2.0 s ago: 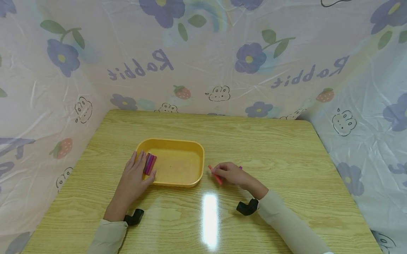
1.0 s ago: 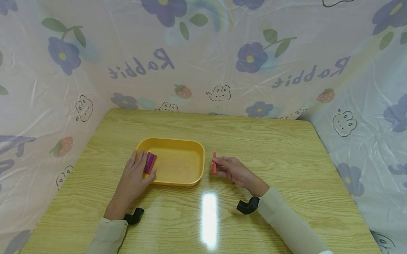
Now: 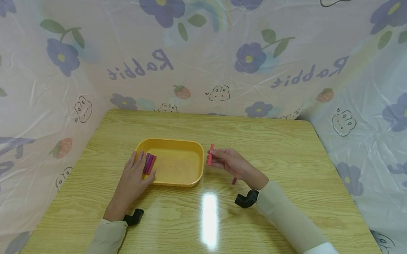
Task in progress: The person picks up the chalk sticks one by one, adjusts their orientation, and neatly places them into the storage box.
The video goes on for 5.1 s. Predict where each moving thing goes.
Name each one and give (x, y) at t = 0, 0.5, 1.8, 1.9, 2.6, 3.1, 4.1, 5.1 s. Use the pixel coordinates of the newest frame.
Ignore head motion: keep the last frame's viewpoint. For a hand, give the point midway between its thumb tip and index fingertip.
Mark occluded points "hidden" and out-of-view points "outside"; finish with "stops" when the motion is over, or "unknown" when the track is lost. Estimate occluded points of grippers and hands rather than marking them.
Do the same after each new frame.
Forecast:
coral-red chalk stick: (211, 155) (195, 151) (172, 158) (169, 158) (160, 159) (158, 159) (160, 165) (154, 165)
right hand: (212, 155) (196, 151) (171, 156) (169, 156) (160, 158) (158, 159) (159, 164) (159, 165)

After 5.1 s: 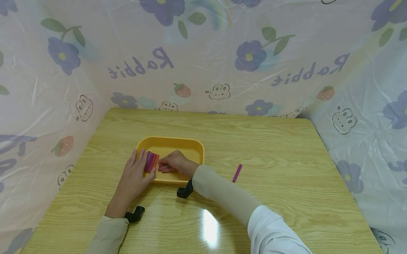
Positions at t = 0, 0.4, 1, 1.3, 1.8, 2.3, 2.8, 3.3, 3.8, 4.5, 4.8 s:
right hand: (159, 163) (160, 163) (159, 160) (159, 157) (165, 149) (193, 144) (222, 152) (234, 164) (237, 175) (241, 182) (242, 183)

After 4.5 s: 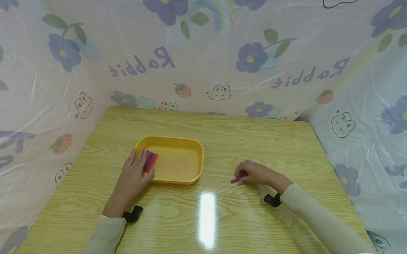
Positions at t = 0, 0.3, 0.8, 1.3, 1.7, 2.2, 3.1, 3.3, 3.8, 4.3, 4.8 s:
magenta chalk stick: (238, 179) (238, 181) (238, 181) (236, 176) (235, 170) (235, 164) (228, 160) (225, 158) (215, 157) (203, 156) (187, 157)
right hand: (240, 183) (241, 184) (240, 184) (237, 180) (235, 171) (235, 163) (230, 159) (227, 157) (216, 156) (204, 155) (187, 156)

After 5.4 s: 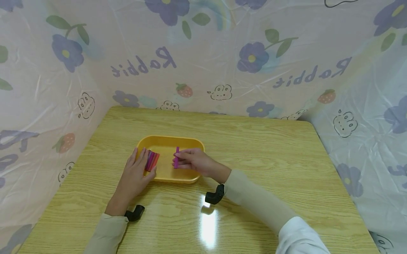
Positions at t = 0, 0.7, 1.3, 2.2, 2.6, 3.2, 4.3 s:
magenta chalk stick: (177, 158) (168, 160) (166, 161) (165, 162) (165, 162) (158, 163) (158, 163)
right hand: (176, 157) (168, 159) (165, 160) (165, 162) (165, 162) (164, 162) (165, 146)

